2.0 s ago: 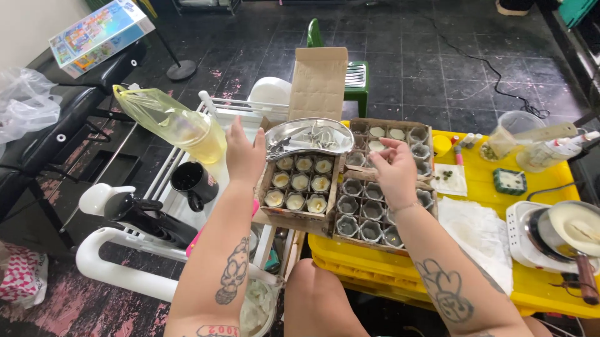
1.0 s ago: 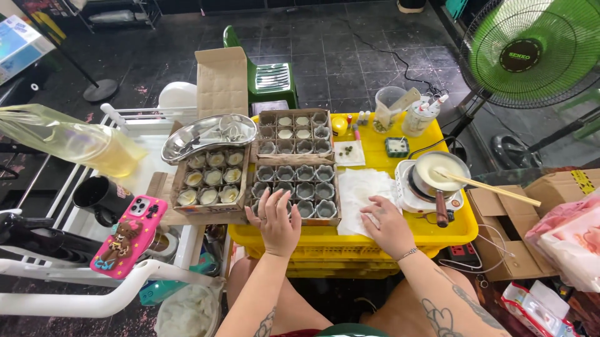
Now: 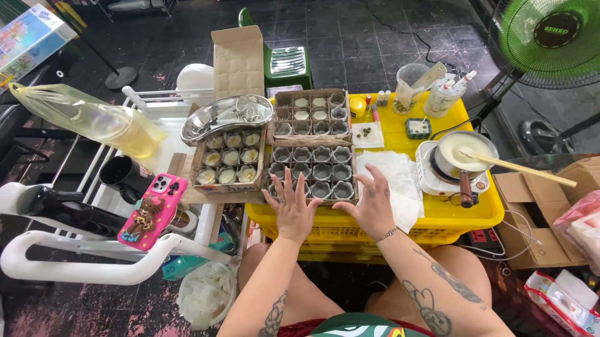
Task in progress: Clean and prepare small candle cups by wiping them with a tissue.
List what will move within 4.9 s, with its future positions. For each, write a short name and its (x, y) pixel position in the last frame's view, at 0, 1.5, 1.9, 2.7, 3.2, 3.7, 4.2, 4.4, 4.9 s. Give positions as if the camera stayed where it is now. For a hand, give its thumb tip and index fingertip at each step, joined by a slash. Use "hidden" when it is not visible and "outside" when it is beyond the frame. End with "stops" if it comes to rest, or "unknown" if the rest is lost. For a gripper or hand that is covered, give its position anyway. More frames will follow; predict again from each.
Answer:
left hand: (320, 200)/(299, 175) (317, 202)/(320, 198) (318, 203)/(320, 199) (318, 202)/(320, 198) (316, 202)/(319, 198) (373, 209)/(377, 205) (389, 213)/(386, 194) stops
right hand: (336, 205)/(357, 177) (405, 205)/(411, 197) (404, 194)/(399, 185) (361, 217)/(372, 194) (369, 222)/(385, 193) (469, 193)/(484, 198) (457, 194)/(468, 205) (456, 194)/(470, 203) (452, 200)/(474, 200)

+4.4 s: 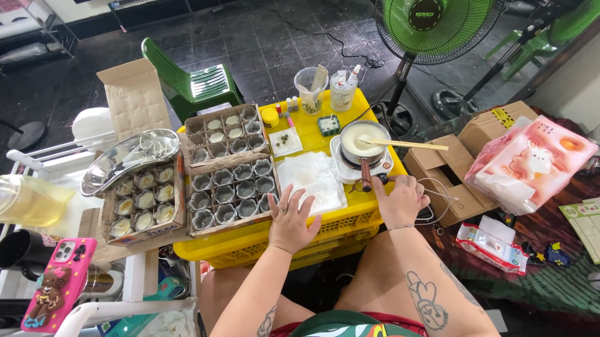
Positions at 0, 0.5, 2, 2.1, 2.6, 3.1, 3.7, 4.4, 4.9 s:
right hand: (375, 180)/(390, 184) (373, 186)/(392, 181) (375, 184)/(392, 185) (375, 184)/(392, 185) (374, 185)/(391, 181) (374, 186)/(391, 183) (395, 171)/(365, 180) (359, 160)/(343, 169) (352, 176)/(341, 182)

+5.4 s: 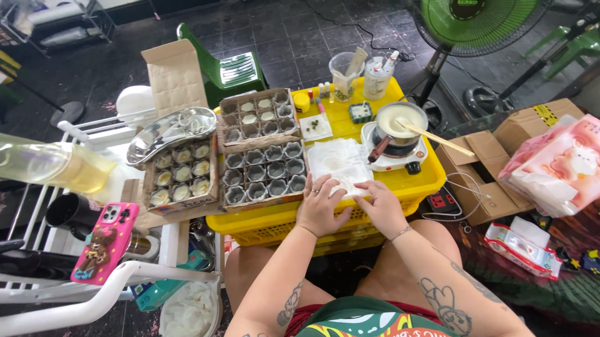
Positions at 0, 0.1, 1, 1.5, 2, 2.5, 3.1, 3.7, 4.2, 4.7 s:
white tissue: hidden hidden hidden hidden hidden (528, 141) (451, 216) (382, 246) (351, 241) (352, 243)
left hand: (350, 208)/(343, 194) (349, 208)/(344, 191) (315, 193)/(292, 162) (377, 213)/(384, 201) (390, 213)/(401, 189) (400, 210)/(411, 174) (428, 193)/(427, 173) (378, 219)/(367, 219) (307, 178)/(284, 173) (307, 184)/(283, 177)
right hand: (355, 197)/(358, 190) (357, 200)/(354, 189) (361, 198)/(358, 194) (403, 217)/(402, 212) (487, 166)/(499, 144) (543, 141)/(555, 140) (478, 197)/(472, 189) (387, 233)/(375, 222) (368, 236)/(359, 224) (367, 236)/(358, 227)

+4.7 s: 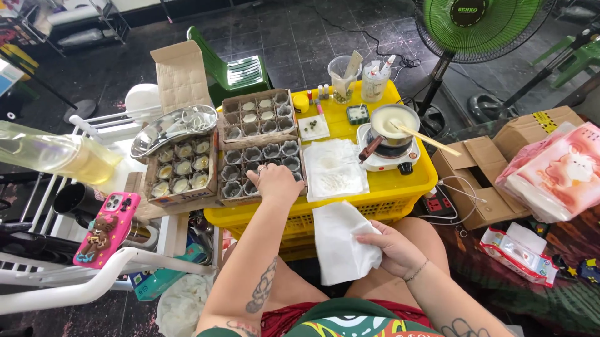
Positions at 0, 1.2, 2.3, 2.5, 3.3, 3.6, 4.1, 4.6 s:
white tissue: (344, 242) (333, 232) (361, 240) (361, 225) (343, 209) (348, 214) (353, 220) (358, 220)
small scalloped candle cup: (295, 179) (324, 196) (338, 237) (328, 231) (335, 232) (341, 228) (364, 232) (353, 239)
left hand: (304, 182)/(281, 174) (318, 204)/(314, 187) (348, 248)/(332, 221) (340, 245)/(323, 218) (350, 244)/(330, 220) (359, 255)/(321, 204) (326, 232)/(314, 238) (367, 260)/(341, 222)
right hand: (359, 235)/(351, 226) (356, 220)/(345, 198) (359, 227)/(354, 223) (377, 214)/(365, 209) (360, 233)/(346, 217) (372, 217)/(341, 207) (383, 220)/(357, 217) (360, 231)/(348, 214)

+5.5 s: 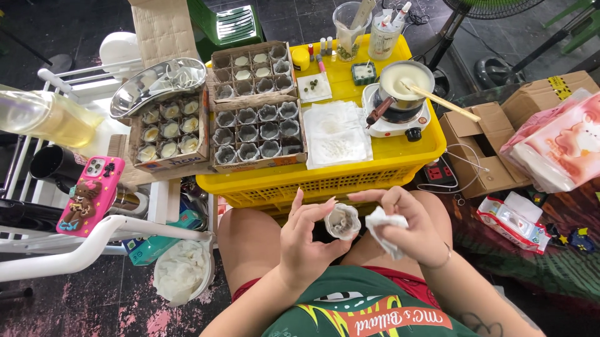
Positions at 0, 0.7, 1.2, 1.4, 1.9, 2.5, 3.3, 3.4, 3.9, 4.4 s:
white tissue: (385, 229) (372, 235) (374, 245) (388, 242) (391, 249) (428, 154) (409, 154) (407, 154) (396, 154) (379, 145)
small scalloped candle cup: (342, 221) (338, 215) (336, 220) (336, 219) (337, 222) (339, 208) (338, 207) (339, 207) (338, 206) (329, 207)
left hand: (350, 232)/(331, 204) (339, 234)/(331, 200) (346, 234)/(331, 203) (344, 237)/(331, 203) (346, 240)/(335, 206) (348, 223)/(336, 194) (348, 221)/(336, 196) (348, 221)/(336, 197) (348, 221)/(336, 196) (340, 221)/(327, 197)
right hand: (380, 226)/(388, 215) (369, 240)/(371, 214) (371, 254)/(362, 221) (386, 247)/(378, 218) (385, 254)/(376, 221) (428, 146)/(442, 128) (411, 137)/(406, 127) (413, 138)/(406, 126) (394, 145)/(406, 122) (382, 139)/(399, 112)

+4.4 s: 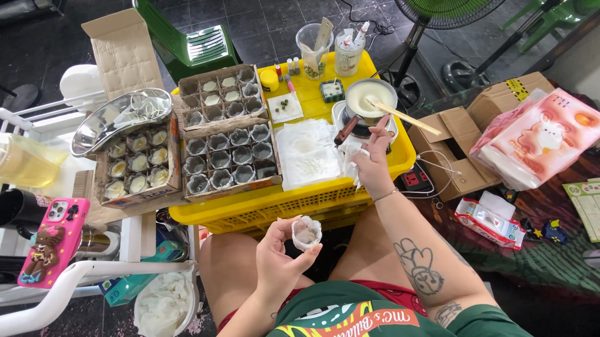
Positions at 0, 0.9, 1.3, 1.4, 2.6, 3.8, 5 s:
white tissue: (353, 163) (353, 169) (347, 177) (345, 179) hidden (351, 283) (353, 282)
small scalloped candle cup: (306, 233) (294, 196) (329, 129) (330, 129) (333, 132) (300, 251) (311, 235)
left hand: (317, 247)/(304, 222) (305, 211)/(292, 186) (325, 132)/(330, 118) (325, 132)/(332, 118) (329, 133)/(335, 123) (313, 258)/(282, 246) (325, 246)/(296, 228)
right hand: (356, 156)/(369, 130) (354, 162)/(370, 125) (345, 173)/(359, 137) (343, 175)/(355, 138) (380, 165)/(382, 143) (361, 252)/(358, 270) (370, 251)/(361, 268)

